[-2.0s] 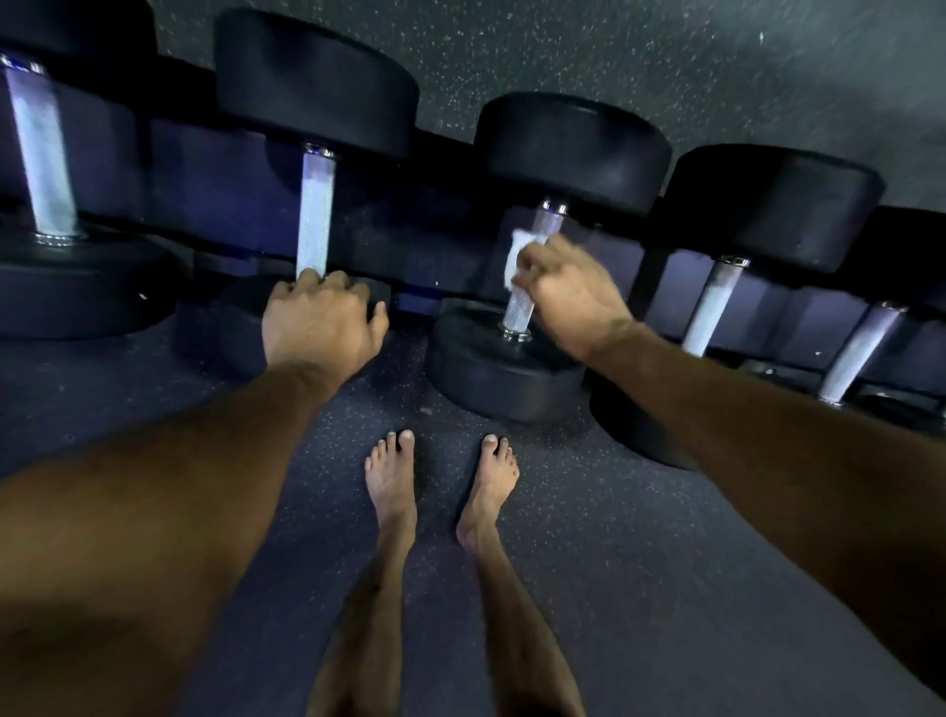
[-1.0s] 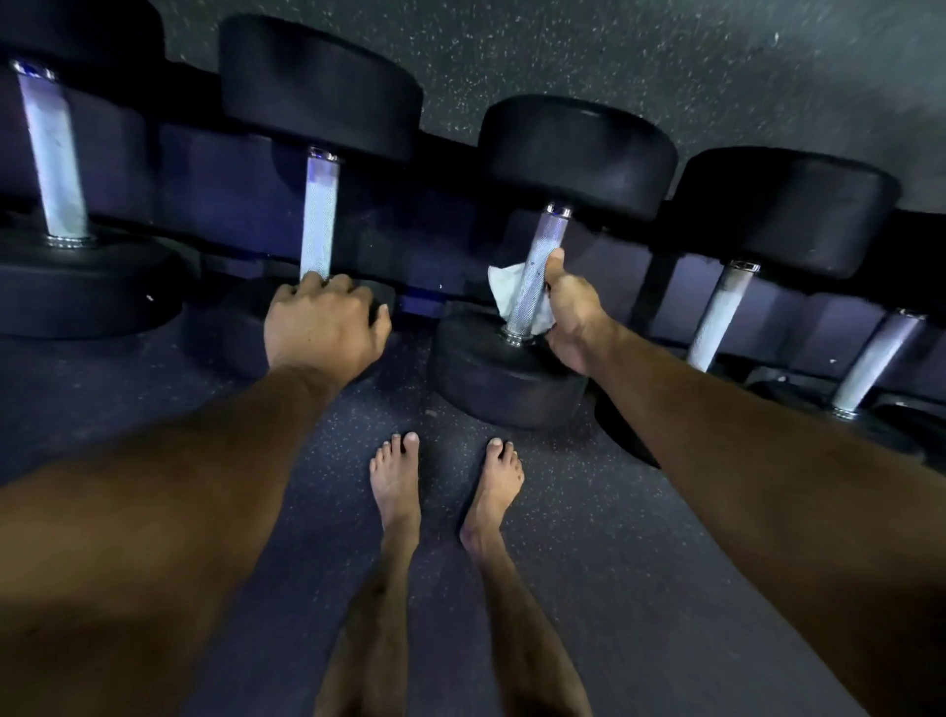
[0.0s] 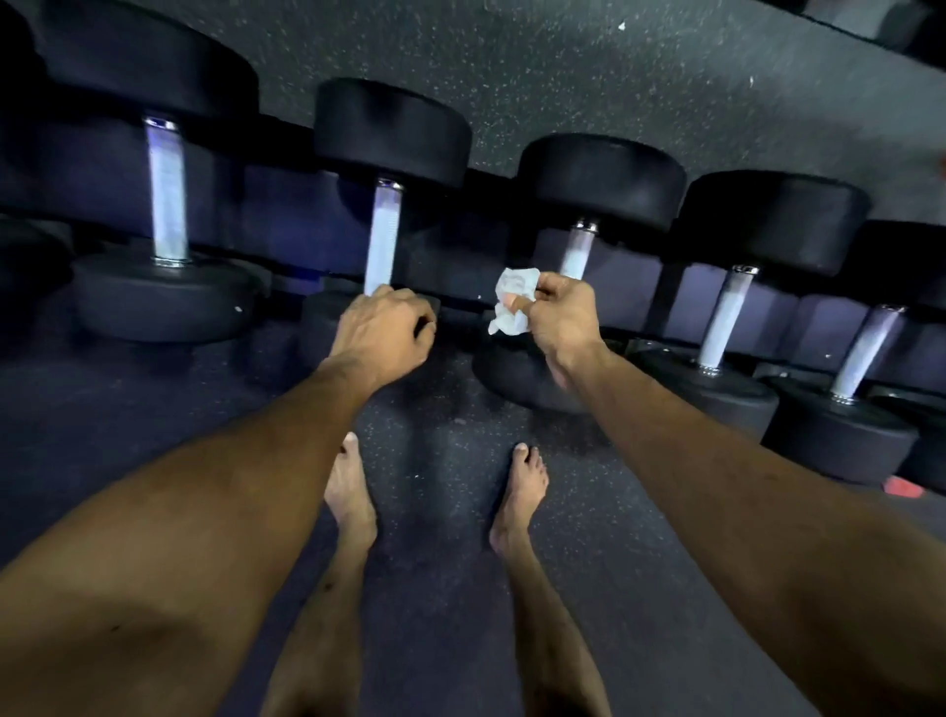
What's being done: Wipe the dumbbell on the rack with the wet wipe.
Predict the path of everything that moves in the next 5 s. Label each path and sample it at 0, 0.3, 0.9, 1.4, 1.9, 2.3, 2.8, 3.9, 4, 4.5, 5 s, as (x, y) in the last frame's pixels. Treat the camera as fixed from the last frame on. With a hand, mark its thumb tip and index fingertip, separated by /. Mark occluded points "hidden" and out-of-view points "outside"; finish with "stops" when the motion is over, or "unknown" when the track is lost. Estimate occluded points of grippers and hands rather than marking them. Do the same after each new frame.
white wet wipe: (513, 300) (436, 298) (386, 224) (361, 213) (381, 242) (378, 243) (368, 274) (382, 227) (387, 216) (394, 221) (400, 226)
left hand: (431, 322)/(428, 320) (291, 330)/(302, 320) (223, 278)/(226, 278) (230, 269)/(217, 279) stops
right hand: (507, 300)/(513, 285) (438, 296)/(439, 278) (400, 231)/(390, 216) (369, 243)/(354, 235) (396, 292)/(377, 268) (396, 284)/(371, 261) (392, 301)/(393, 295) (392, 244)/(387, 232) (394, 222)/(396, 210) (389, 235)/(404, 217) (403, 213)/(401, 230)

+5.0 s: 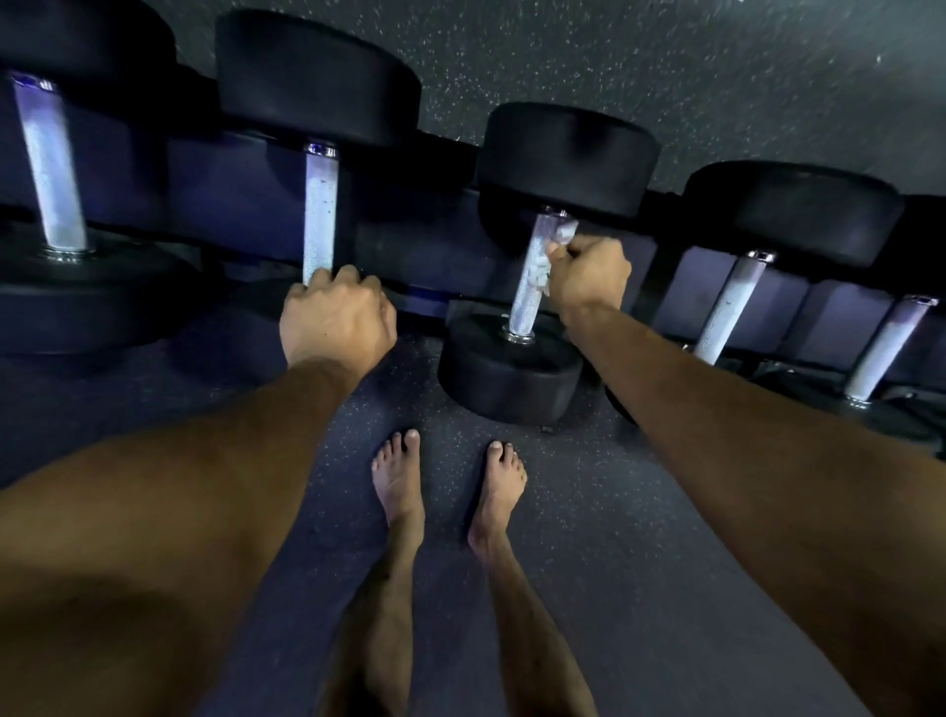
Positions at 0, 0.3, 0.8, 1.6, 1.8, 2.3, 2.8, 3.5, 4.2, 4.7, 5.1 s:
white wet wipe: (551, 256) (551, 268) (531, 265) (532, 301) (551, 281) (539, 241) (507, 282) (512, 277) (530, 289) (553, 264) (532, 273)
right hand: (558, 243)/(551, 260) (546, 257)/(538, 289) (551, 249)/(529, 272) (534, 288)/(524, 306) (560, 295)/(542, 289) (545, 303)/(528, 261) (509, 288)/(522, 265) (509, 327)/(512, 332) (560, 302)/(537, 276) (569, 263)/(562, 256) (552, 281)/(528, 272)

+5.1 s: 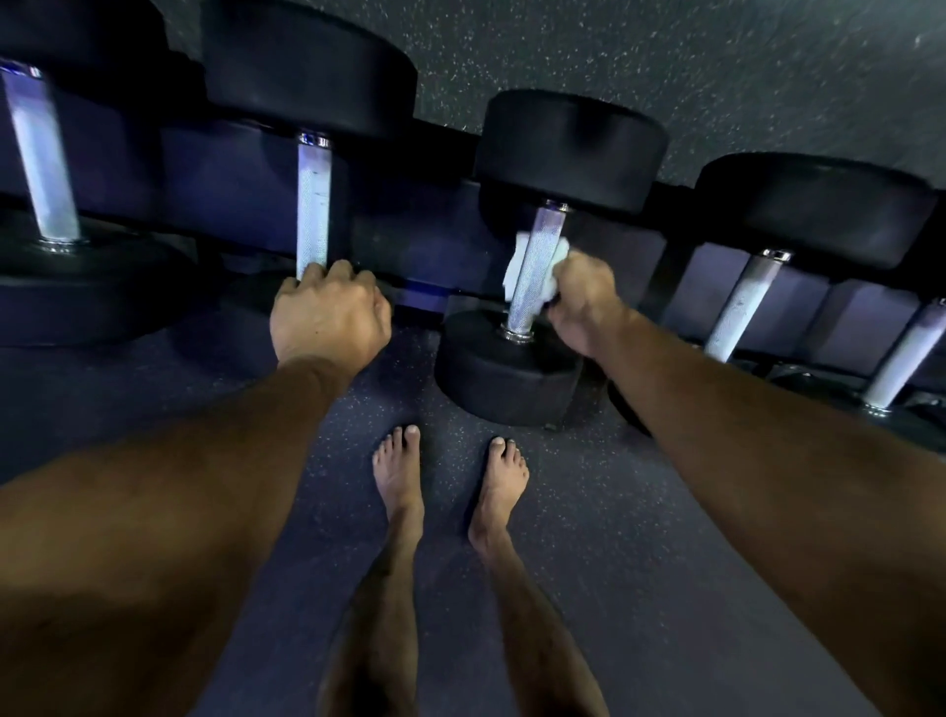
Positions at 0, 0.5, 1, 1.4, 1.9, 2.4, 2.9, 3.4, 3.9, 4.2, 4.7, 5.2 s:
white wet wipe: (532, 269) (546, 294) (435, 314) (291, 269) (275, 177) (289, 198) (302, 219) (296, 238) (273, 262) (305, 183) (313, 187) (324, 206)
left hand: (368, 295)/(347, 305) (368, 295)/(349, 307) (316, 303)/(319, 302) (119, 261)/(131, 259) (124, 248)/(116, 252) (108, 243)/(95, 259) (107, 249)/(92, 264) (104, 243)/(92, 259) stops
right hand: (553, 278)/(527, 268) (549, 284)/(535, 303) (454, 298)/(443, 299) (299, 245)/(289, 239) (307, 219)/(289, 193) (307, 225)/(313, 213) (314, 254)/(323, 248) (303, 264)/(309, 256) (274, 260)/(293, 263) (324, 205)/(317, 198) (327, 209)/(324, 195) (333, 211)/(333, 207)

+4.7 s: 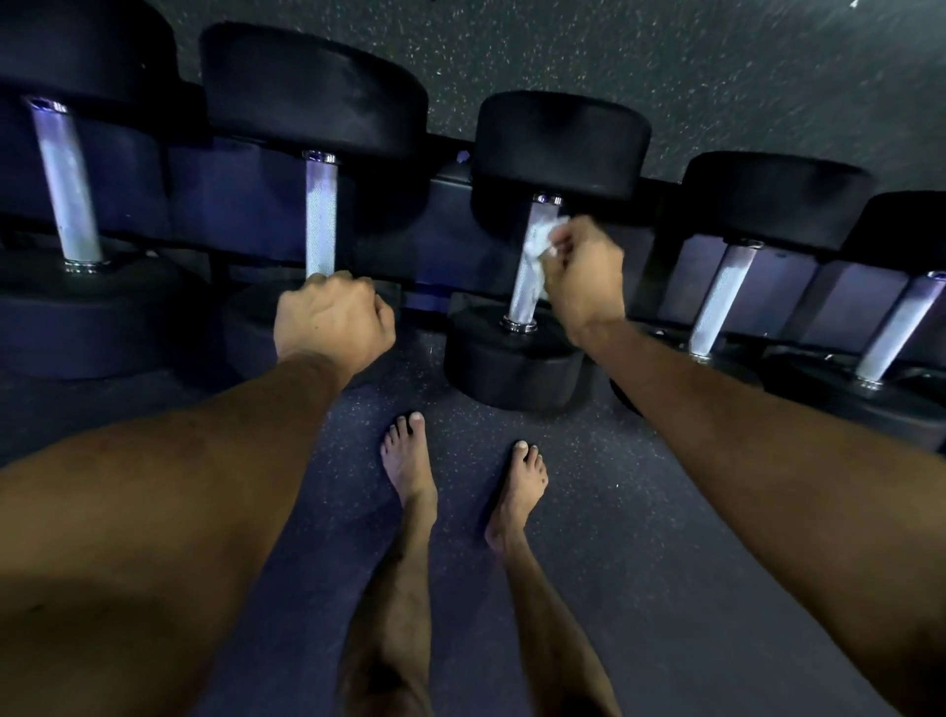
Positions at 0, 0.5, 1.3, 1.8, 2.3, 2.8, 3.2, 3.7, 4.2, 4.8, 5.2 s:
white wet wipe: (542, 241) (543, 256) (534, 239) (532, 248) (539, 229) (505, 270) (523, 218) (496, 300) (513, 244) (524, 273) (544, 254)
right hand: (555, 260)/(551, 247) (557, 260)/(547, 255) (563, 241)/(545, 232) (538, 256)/(524, 247) (548, 232)/(556, 224) (529, 271)/(533, 274) (512, 273)/(514, 259) (495, 296)/(503, 283) (536, 252)/(534, 248) (539, 286)/(534, 274) (555, 240)/(533, 245)

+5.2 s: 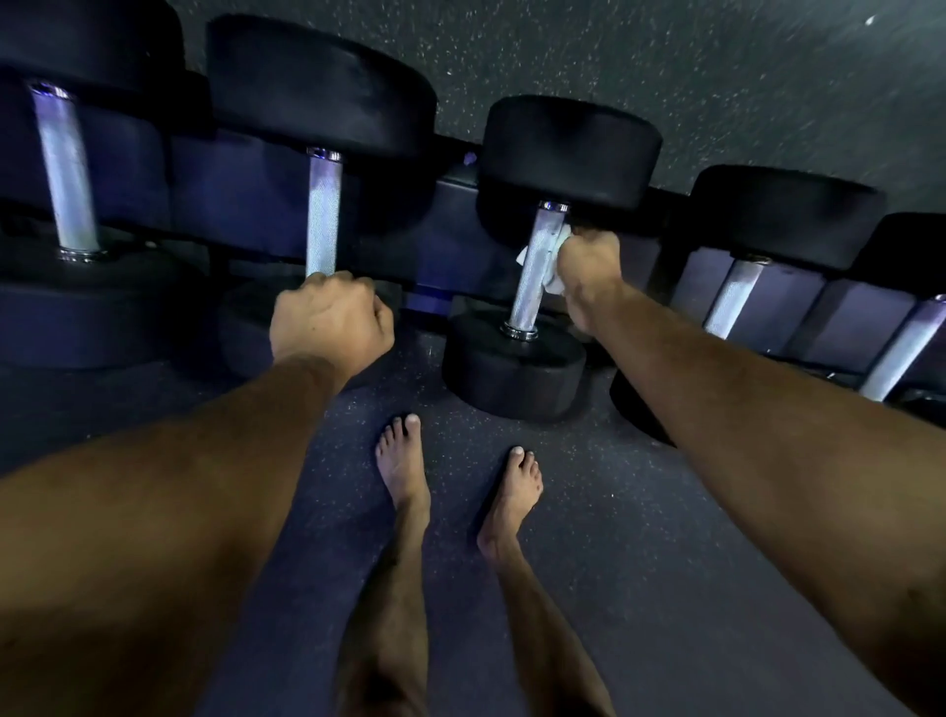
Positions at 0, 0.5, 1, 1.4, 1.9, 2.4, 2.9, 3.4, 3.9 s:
white wet wipe: (548, 260) (546, 256) (549, 311) (477, 318) (273, 178) (287, 196) (292, 211) (291, 213) (294, 228)
left hand: (373, 301)/(352, 309) (372, 301)/(352, 309) (373, 304)/(356, 311) (326, 289)/(324, 300) (112, 240)/(108, 253) (117, 248)/(110, 260) (111, 252)/(104, 265) stops
right hand: (560, 246)/(537, 250) (564, 230)/(542, 239) (550, 291)/(543, 312) (485, 303)/(474, 314) (288, 194)/(274, 167) (317, 224)/(310, 201) (299, 216)/(324, 229) (287, 239)/(315, 251) (278, 252)/(303, 257)

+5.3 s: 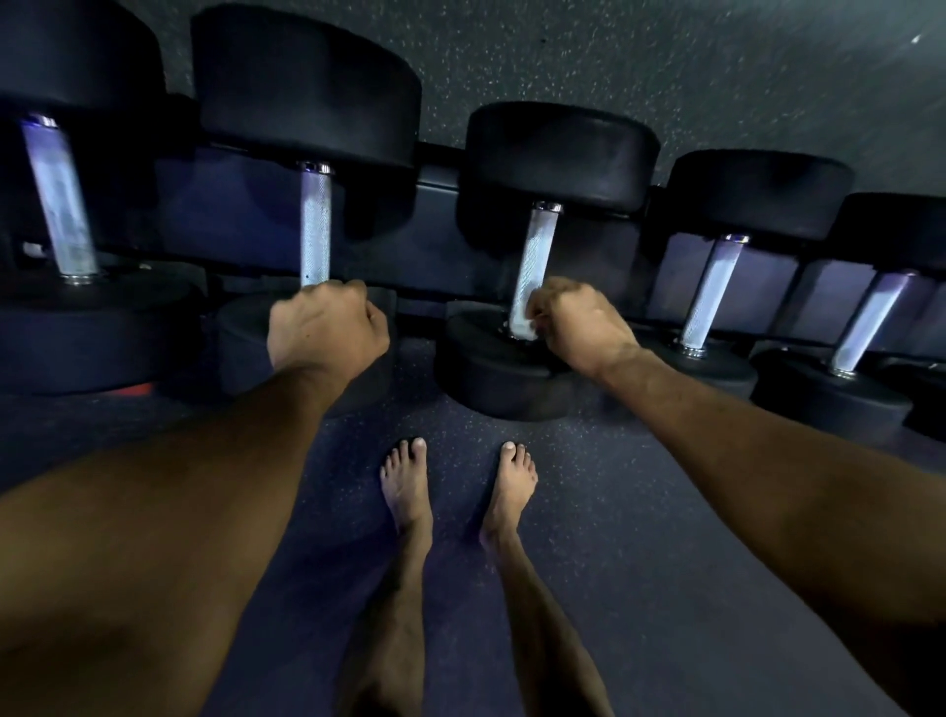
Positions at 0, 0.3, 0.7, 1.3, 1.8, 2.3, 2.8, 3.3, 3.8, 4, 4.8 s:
white wet wipe: (531, 310) (533, 246) (544, 248) (535, 301) (520, 303) (523, 300) (544, 246) (528, 257) (513, 268) (520, 244) (538, 267)
right hand: (545, 327)/(533, 322) (534, 246)/(543, 249) (554, 225)/(567, 230) (536, 292)/(530, 293) (548, 269)/(527, 288) (540, 286)/(522, 303) (536, 302)/(527, 263) (519, 270)/(521, 262) (512, 309)/(520, 312) (524, 283)/(537, 289) (542, 278)/(542, 269)

